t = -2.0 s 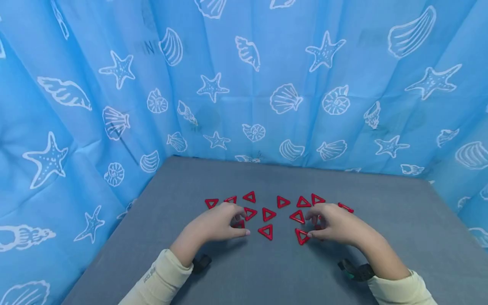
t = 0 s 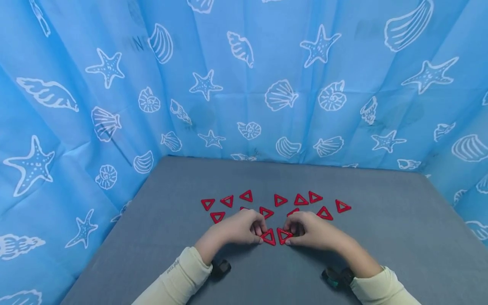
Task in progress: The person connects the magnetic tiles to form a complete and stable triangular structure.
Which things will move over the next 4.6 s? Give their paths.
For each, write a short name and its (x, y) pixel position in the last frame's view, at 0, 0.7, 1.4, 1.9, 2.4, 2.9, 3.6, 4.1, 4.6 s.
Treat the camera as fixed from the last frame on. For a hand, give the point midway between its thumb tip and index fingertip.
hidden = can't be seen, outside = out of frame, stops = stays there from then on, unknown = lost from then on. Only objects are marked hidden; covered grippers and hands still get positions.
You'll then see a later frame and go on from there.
red and yellow triangular magnetic tile: (237, 228) (237, 228) (237, 228) (237, 228) (237, 228) (237, 228) (243, 230) (249, 233) (253, 235)
left hand: (269, 239) (269, 240) (270, 241) (256, 224) (236, 219) (243, 228) (249, 231) (256, 237) (254, 235)

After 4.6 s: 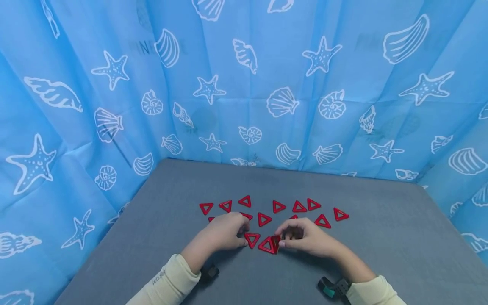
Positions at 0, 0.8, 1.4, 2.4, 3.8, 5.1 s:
red and yellow triangular magnetic tile: (276, 243) (277, 245) (278, 245) (276, 246) (274, 246) (265, 242)
red and yellow triangular magnetic tile: (252, 240) (258, 244) (261, 247) (269, 247) (268, 248) (264, 250)
red and yellow triangular magnetic tile: (294, 217) (294, 217) (294, 217) (294, 217) (294, 221) (287, 238)
left hand: (252, 240) (260, 244) (263, 244) (273, 248) (274, 248) (266, 249)
right hand: (283, 239) (283, 240) (284, 239) (286, 244) (300, 218) (290, 239)

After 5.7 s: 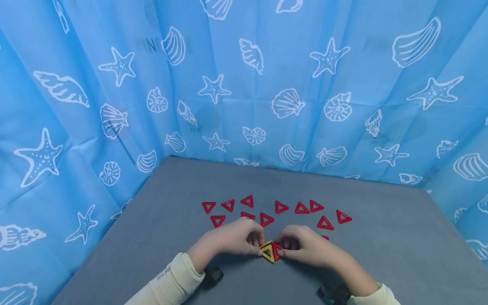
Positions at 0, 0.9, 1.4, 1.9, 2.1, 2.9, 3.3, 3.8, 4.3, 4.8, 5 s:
red and yellow triangular magnetic tile: (325, 239) (325, 239) (325, 239) (325, 239) (325, 239) (325, 239) (325, 239) (323, 239) (320, 239) (306, 233) (300, 233)
left hand: (267, 251) (267, 252) (267, 254) (268, 254) (268, 255) (268, 255) (267, 248) (268, 235) (270, 222) (268, 226) (270, 228)
right hand: (282, 249) (285, 251) (281, 252) (280, 252) (281, 252) (288, 243) (302, 234) (324, 241) (325, 243) (310, 237) (305, 236)

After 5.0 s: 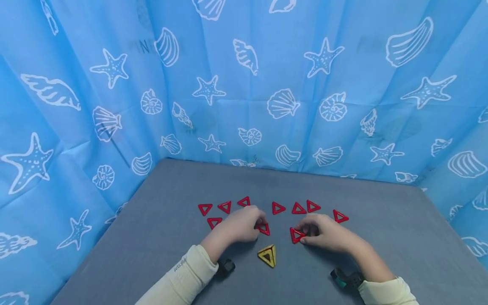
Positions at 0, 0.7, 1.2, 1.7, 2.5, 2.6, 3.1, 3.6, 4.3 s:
red and yellow triangular magnetic tile: (264, 229) (268, 233) (271, 236) stops
red and yellow triangular magnetic tile: (297, 235) (292, 233) (285, 236) (283, 237) (280, 237) stops
red and yellow triangular magnetic tile: (241, 218) (241, 218) (241, 218) (241, 218) (241, 218) (242, 218) (244, 219) (246, 220) (260, 226)
left hand: (267, 229) (271, 235) (275, 237) (276, 238) (275, 239) (273, 234) (250, 216) (247, 220) (263, 222)
right hand: (302, 237) (298, 236) (291, 237) (291, 238) (287, 237) stops

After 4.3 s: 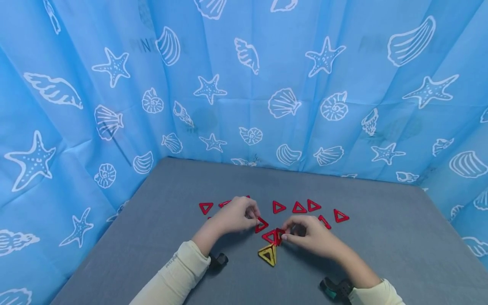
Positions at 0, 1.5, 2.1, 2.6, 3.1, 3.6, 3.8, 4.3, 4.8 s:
red and yellow triangular magnetic tile: (269, 237) (272, 240) (271, 239) (273, 239) (274, 239) (275, 236) (276, 235) (277, 233) (264, 229)
red and yellow triangular magnetic tile: (279, 236) (279, 237) (278, 238) (279, 239) (281, 240) (280, 240) (280, 237) (281, 236) (269, 229)
red and yellow triangular magnetic tile: (261, 225) (273, 232) (271, 233) (271, 233) (275, 233) hidden hidden hidden hidden
red and yellow triangular magnetic tile: (210, 219) (210, 219) (210, 219) (210, 219) (216, 224) (218, 221) (223, 216) (229, 207) (237, 211)
left hand: (264, 221) (277, 232) (272, 229) (253, 214) (228, 216) (224, 220) (228, 219) (241, 212) (249, 212)
right hand: (288, 235) (285, 234) (282, 236) (283, 237) (285, 240) (287, 239) (288, 238) (288, 238) (276, 232)

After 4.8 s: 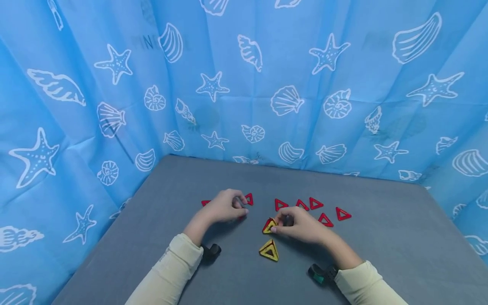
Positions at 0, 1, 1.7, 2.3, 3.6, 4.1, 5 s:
red and yellow triangular magnetic tile: (271, 227) (259, 225) stops
red and yellow triangular magnetic tile: (240, 209) (258, 218) hidden hidden hidden hidden hidden
left hand: (251, 210) (263, 212) (243, 198) (230, 198) (238, 206) stops
right hand: (278, 230) (271, 226) (272, 226) (271, 228) (253, 199) (255, 203) (255, 206)

